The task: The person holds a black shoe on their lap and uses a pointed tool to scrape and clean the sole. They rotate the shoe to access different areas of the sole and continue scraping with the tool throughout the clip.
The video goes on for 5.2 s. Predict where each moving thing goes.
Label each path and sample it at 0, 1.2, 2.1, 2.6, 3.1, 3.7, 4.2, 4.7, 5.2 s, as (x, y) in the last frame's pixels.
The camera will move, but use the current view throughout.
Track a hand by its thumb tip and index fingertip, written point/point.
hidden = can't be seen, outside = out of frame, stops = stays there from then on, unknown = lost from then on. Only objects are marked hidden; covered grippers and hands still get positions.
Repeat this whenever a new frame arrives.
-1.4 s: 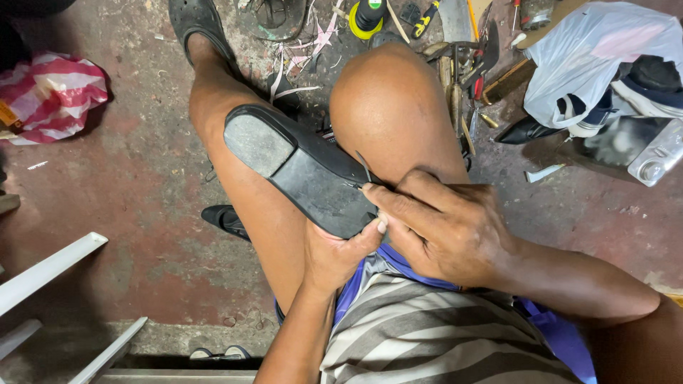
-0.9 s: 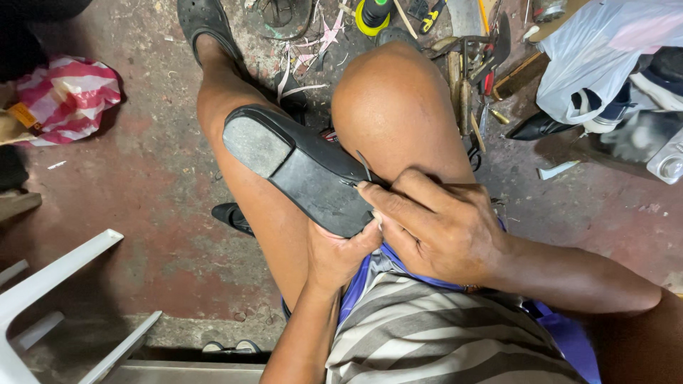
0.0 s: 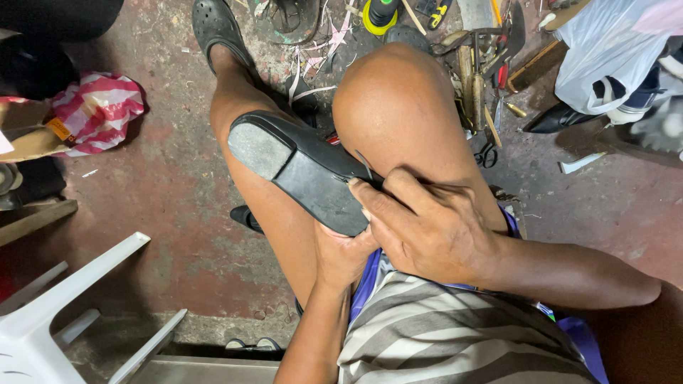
black leather shoe: (303, 175) (306, 172) (310, 166) (316, 150) (326, 150) stops
wooden-handled pointed tool: (369, 198) (385, 191) (444, 178) (464, 210) (463, 203) (460, 201) (461, 204) (460, 202) (458, 198)
left hand: (387, 220)/(369, 194) (387, 216)/(366, 180) (353, 202)/(328, 154) (348, 169)/(329, 140) (351, 172)/(336, 144) (349, 172)/(337, 140) (353, 172)/(338, 143) (354, 172)/(340, 144) (353, 170)/(335, 141)
right hand: (373, 213)/(356, 183) (373, 194)/(354, 174) (426, 191)/(425, 155) (456, 209)/(449, 178) stops

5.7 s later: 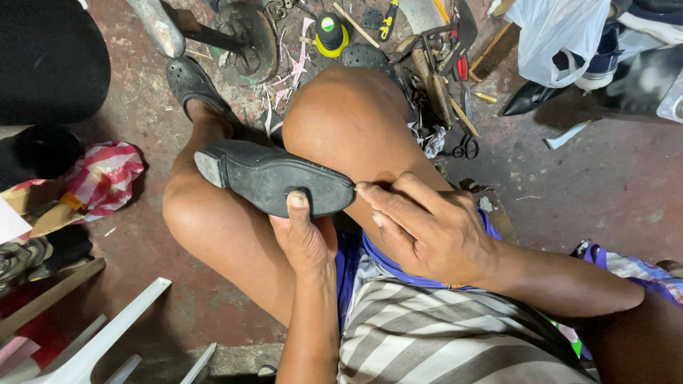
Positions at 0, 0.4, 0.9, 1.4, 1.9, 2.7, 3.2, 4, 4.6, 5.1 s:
black leather shoe: (275, 180) (278, 183) (279, 183) (279, 182) (277, 182) (275, 183) (277, 182) (300, 191) (332, 195) (359, 228)
wooden-handled pointed tool: (382, 208) (370, 201) (390, 216) (377, 209) (391, 214) (385, 215) (383, 186) (409, 176) (412, 167) (417, 178)
left hand: (298, 196)/(288, 170) (302, 199)/(289, 172) (302, 203)/(289, 174) (304, 203)/(292, 174) (301, 205)/(291, 174) (300, 205)/(291, 176) (299, 206)/(287, 174) (305, 237)/(311, 185) (341, 243)/(342, 244) (359, 223)/(344, 215)
right hand: (382, 215)/(366, 186) (367, 215)/(353, 182) (389, 222)/(367, 191) (376, 214)/(353, 185) (391, 218)/(367, 189) (383, 222)/(363, 190) (369, 192)/(356, 149) (382, 202)/(394, 156) (385, 201)/(390, 153) (400, 199)/(393, 165)

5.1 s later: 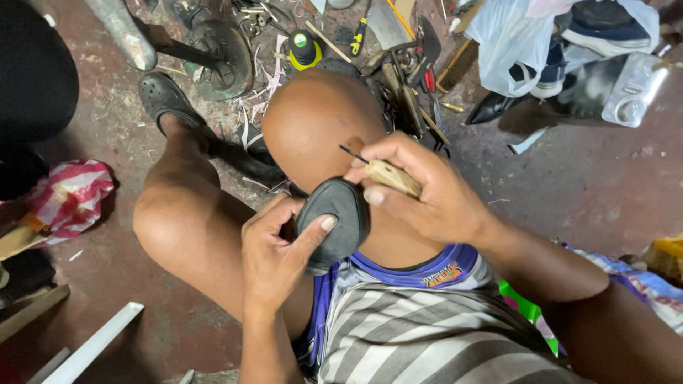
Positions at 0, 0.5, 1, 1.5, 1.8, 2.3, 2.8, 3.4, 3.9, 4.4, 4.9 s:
black leather shoe: (333, 224) (336, 224) (335, 230) (341, 240) (323, 213) hidden hidden (348, 228) (340, 217) stops
wooden-handled pointed tool: (385, 173) (378, 177) (376, 185) (365, 185) (360, 191) (328, 196) (332, 201) (427, 198) (379, 221) (403, 207) (396, 209)
left hand: (333, 220)/(318, 213) (331, 231)/(328, 223) (313, 230)/(311, 177) (306, 231)/(301, 191) (316, 209)/(292, 185) unknown
right hand: (370, 193)/(362, 161) (358, 203)/(356, 161) (352, 215)/(352, 172) (348, 232)/(340, 180) (329, 220)/(336, 175) (323, 217)/(315, 201) (321, 205)/(320, 208) (408, 206)/(406, 182) (376, 228)/(367, 206) (398, 215)/(383, 188) (399, 215)/(374, 190)

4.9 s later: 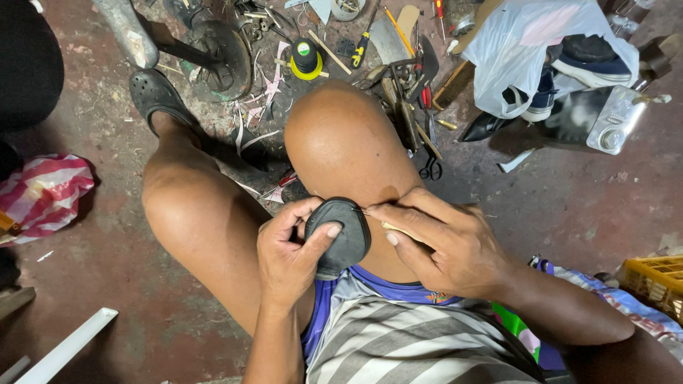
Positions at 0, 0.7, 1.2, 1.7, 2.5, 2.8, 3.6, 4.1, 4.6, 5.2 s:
wooden-handled pointed tool: (397, 228) (396, 228) (398, 229) (394, 227) (393, 226) (390, 226) (391, 222) (387, 227) (381, 226) (408, 211)
left hand: (337, 226)/(326, 211) (339, 229)/(330, 215) (343, 233)/(333, 220) (341, 232)/(332, 218) (340, 231)/(331, 218) (341, 232)/(332, 219) (345, 237)/(335, 226) (344, 235)/(334, 221) (347, 236)/(337, 224) (339, 239)/(331, 224)
right hand: (399, 234)/(376, 209) (396, 240)/(375, 211) (405, 235)/(382, 209) (403, 239)/(379, 212) (401, 237)/(378, 209) (397, 238)/(375, 209) (399, 232)/(375, 202) (396, 235)/(372, 210) (393, 236)/(369, 210) (402, 220)/(381, 193)

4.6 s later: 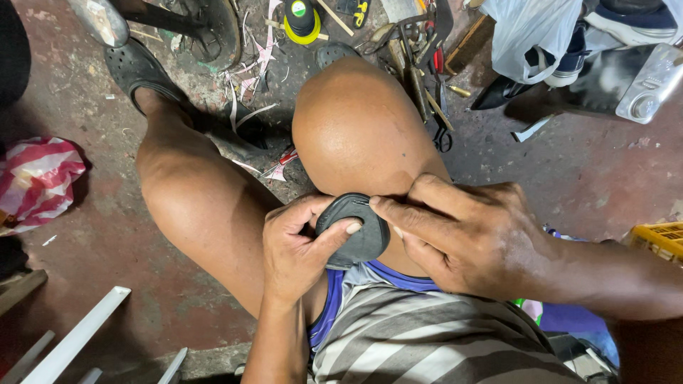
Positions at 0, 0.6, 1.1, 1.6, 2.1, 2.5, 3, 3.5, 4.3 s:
black leather shoe: (352, 231) (349, 234) (334, 240) (319, 247) (322, 251) (324, 248) (321, 244) (315, 243) (313, 245)
wooden-handled pointed tool: (397, 220) (428, 202) (396, 235) (385, 245) (373, 259) (372, 254) (368, 251) (360, 250) (351, 249)
left hand: (357, 224)/(346, 210) (349, 227)/(340, 210) (314, 235)/(311, 210) (300, 235)/(300, 216) (313, 227)/(292, 206) (314, 227)/(293, 209) stops
right hand: (410, 230)/(383, 203) (421, 213)/(397, 181) (395, 243)/(374, 208) (383, 249)/(362, 214) (370, 262)/(350, 227) (371, 262)/(351, 228) (369, 261)/(350, 226) (364, 258)/(345, 224) (355, 255)/(335, 223)

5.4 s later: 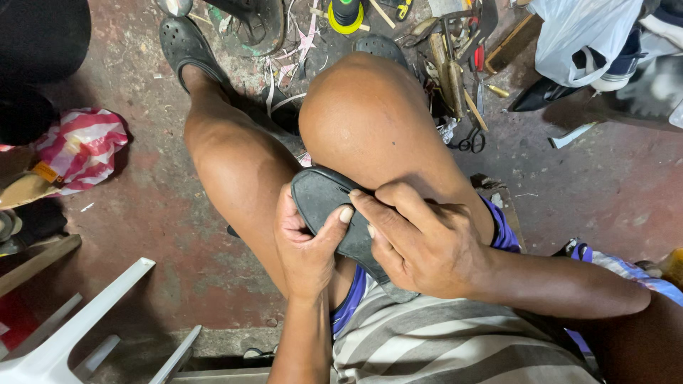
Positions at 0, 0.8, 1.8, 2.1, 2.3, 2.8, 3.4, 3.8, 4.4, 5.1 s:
wooden-handled pointed tool: (375, 221) (376, 216) (384, 223) (383, 222) (382, 223) (384, 222) (380, 222) (390, 210) (386, 224) (379, 219)
left hand: (348, 208)/(326, 191) (349, 210)/(328, 190) (356, 213)/(337, 181) stops
right hand: (377, 228)/(363, 192) (376, 227)/(355, 189) (387, 227)/(373, 196) (385, 226)/(371, 196) (384, 228)/(370, 196) (389, 230)/(371, 196) (383, 225)/(369, 194) (383, 214)/(368, 181) (389, 228)/(372, 199) (384, 225)/(365, 194)

